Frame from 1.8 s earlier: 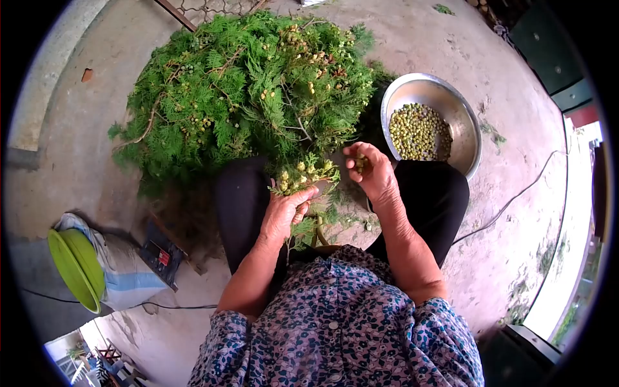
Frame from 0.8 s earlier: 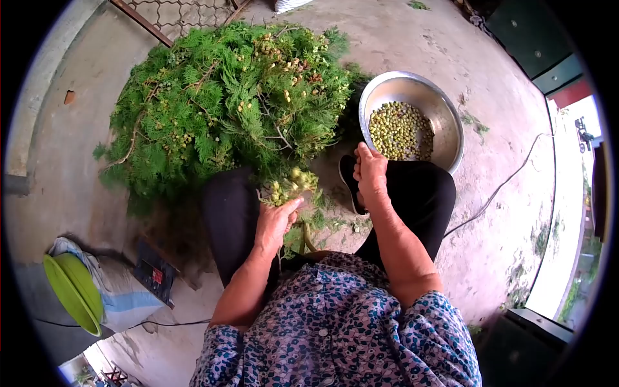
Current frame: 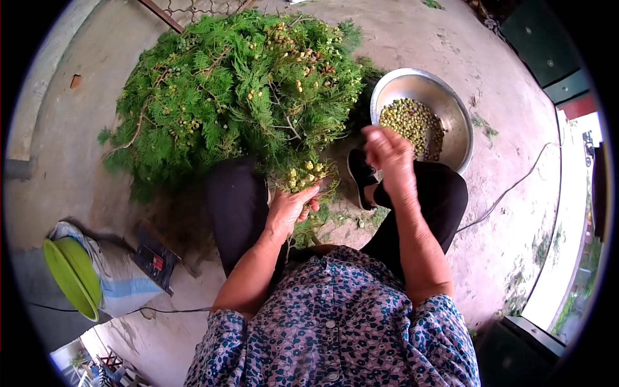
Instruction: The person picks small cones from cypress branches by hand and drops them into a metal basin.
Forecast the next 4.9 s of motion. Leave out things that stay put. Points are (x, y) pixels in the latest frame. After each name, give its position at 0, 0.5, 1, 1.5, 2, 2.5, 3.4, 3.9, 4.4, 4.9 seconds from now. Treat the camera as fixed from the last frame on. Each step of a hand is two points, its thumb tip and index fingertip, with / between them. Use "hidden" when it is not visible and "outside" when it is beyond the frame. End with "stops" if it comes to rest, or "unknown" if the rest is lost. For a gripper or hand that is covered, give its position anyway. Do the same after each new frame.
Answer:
handful of small cypress cones: hidden hidden hidden hidden hidden hidden (330, 192) (344, 179) (358, 168) (369, 159)
left hand: (317, 188)/(319, 186) (317, 188)/(314, 189) (314, 192)/(314, 195) (324, 203)/(317, 196) (312, 194)/(312, 196) (310, 186)/(306, 187) (316, 187)/(312, 187) (312, 188)/(308, 188) (314, 193)/(306, 188) (308, 188)/(307, 185)
right hand: (372, 132)/(364, 133) (325, 167)/(327, 161) (347, 146)/(342, 150) (321, 172)/(323, 168) (370, 138)/(365, 148) (311, 178)/(313, 170) (323, 167)/(321, 173) (333, 159)/(327, 157) (311, 180)/(311, 168) (373, 140)/(367, 144)

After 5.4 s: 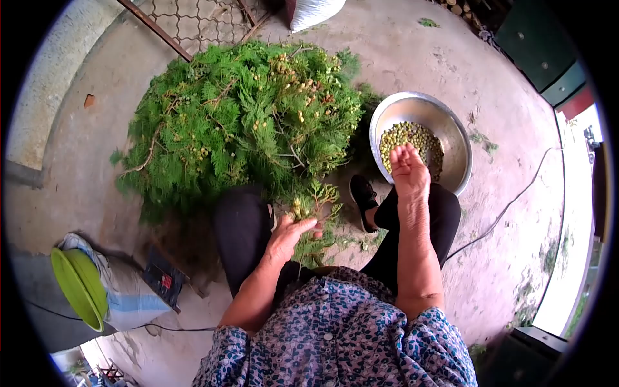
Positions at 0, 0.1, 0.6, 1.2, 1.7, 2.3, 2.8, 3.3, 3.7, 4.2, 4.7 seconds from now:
small cypress sprig with cones: (309, 205) (303, 205) (309, 220) (313, 213) (313, 216) (313, 215) (296, 202) (295, 202) (297, 206) (303, 212) (307, 214)
left hand: (314, 220)/(317, 214) (310, 214)/(312, 209) (318, 224)/(317, 216) (305, 221)/(309, 224) (311, 222)/(311, 222) (308, 221)/(312, 215) (296, 208)/(297, 202) (302, 211)/(295, 198) (305, 214)/(302, 202) (305, 216)/(308, 210) (306, 221)/(310, 218)
right hand: (414, 147)/(407, 146) (378, 159)/(372, 156) (307, 206)/(307, 197) (354, 166)/(351, 173) (310, 205)/(310, 194) (329, 183)/(326, 199) (322, 192)/(317, 198) (308, 211)/(308, 213) (333, 179)/(328, 182) (308, 212)/(305, 201) (321, 196)/(317, 204)

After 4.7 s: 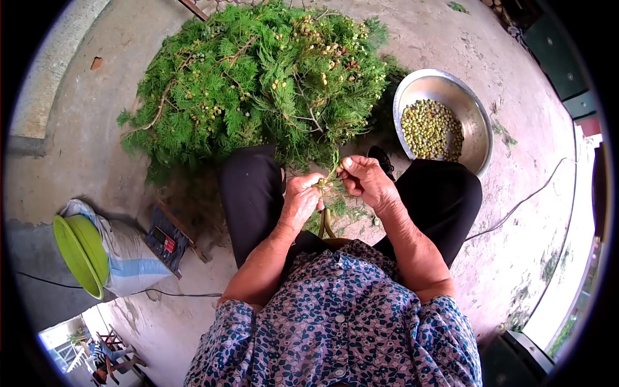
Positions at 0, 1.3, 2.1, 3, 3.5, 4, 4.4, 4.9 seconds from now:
small cypress sprig with cones: (327, 180) (329, 181) (319, 171) (300, 160) (502, 228) hidden hidden hidden
left hand: (324, 188)/(329, 184) (323, 184)/(325, 185) (314, 169)/(316, 163) (302, 158)/(295, 147) (306, 163)/(306, 155) (251, 132)/(254, 123) (216, 99)/(219, 98) (212, 87)/(215, 83)
right hand: (343, 162)/(338, 170) (329, 174)/(328, 166) (406, 133)/(402, 133) (332, 196)/(334, 199) (494, 246)/(493, 250) (507, 258)/(508, 253) (349, 127)/(344, 125) (322, 135)/(322, 130)

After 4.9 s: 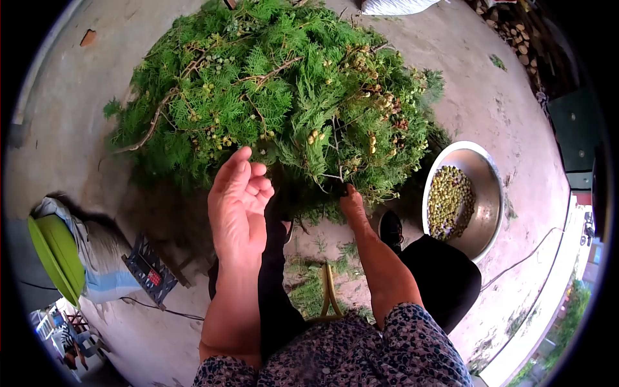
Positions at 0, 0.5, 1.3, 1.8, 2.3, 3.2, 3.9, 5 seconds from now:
forked cypress branch with cones: (342, 150) (349, 138) (392, 107) (372, 134) (371, 143) (376, 148) (387, 157) (394, 159)
left hand: (242, 163)/(246, 151) (241, 164)/(245, 154) (290, 152)/(294, 145) (362, 126)/(352, 121) (367, 141)/(365, 135) (369, 130)/(365, 115) (397, 150)/(396, 142) (414, 162)/(412, 159)
right hand: (343, 193)/(343, 186) (332, 203)/(338, 201) (408, 192)/(417, 192) (368, 219)/(382, 207) (363, 215)/(373, 208) (353, 192)/(358, 204) (415, 159)/(416, 144) (427, 150)/(413, 152)

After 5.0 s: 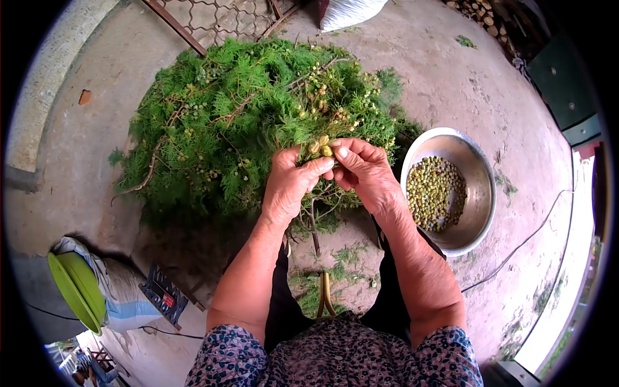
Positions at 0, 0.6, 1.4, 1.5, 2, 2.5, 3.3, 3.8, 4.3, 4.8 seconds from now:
forked cypress branch with cones: (317, 160) (319, 160) (323, 165) (324, 165) (323, 167) (321, 168) (323, 172) (321, 172) (323, 171) (334, 159)
left hand: (330, 158)/(332, 155) (333, 160)/(335, 156) (343, 167)/(342, 163) (343, 166)/(343, 163) (336, 166)/(337, 160) (336, 168)/(334, 173) (313, 143)/(317, 145) (312, 144)/(313, 147) (329, 179)/(326, 182) (337, 167)/(337, 167)
right hand: (341, 144)/(332, 150) (358, 134)/(345, 146) (346, 150)/(340, 149) (340, 153)/(335, 156) (349, 149)/(343, 158) (333, 164)/(331, 155) (448, 160)/(449, 152) (341, 187)/(335, 186) (332, 186)/(329, 187) (335, 177)/(335, 175)

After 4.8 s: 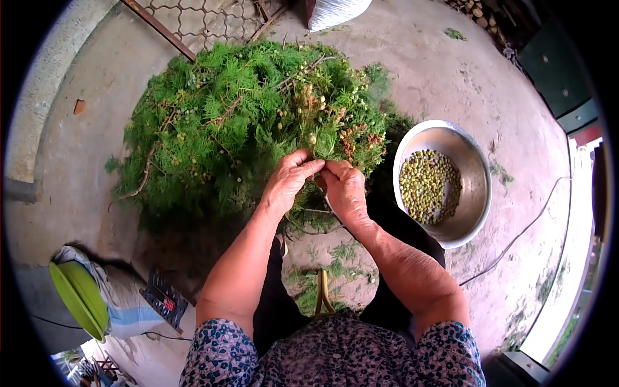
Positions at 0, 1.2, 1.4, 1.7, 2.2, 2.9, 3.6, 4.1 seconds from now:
forked cypress branch with cones: (321, 155) (316, 153) (316, 151) (319, 154) (320, 158) (318, 160) (319, 159) (310, 169)
left hand: (324, 162)/(325, 162) (323, 151)/(326, 144) (320, 152)/(325, 148) (316, 149)/(322, 150) (327, 161)/(332, 157) (328, 163)/(330, 155) (329, 169)/(330, 162) (335, 174)/(330, 167)
right hand: (323, 173)/(322, 170) (322, 154)/(328, 148) (331, 147)/(328, 154) (354, 137)/(352, 132) (333, 143)/(327, 144) (350, 131)/(339, 142) (344, 135)/(341, 146) (327, 150)/(327, 151)

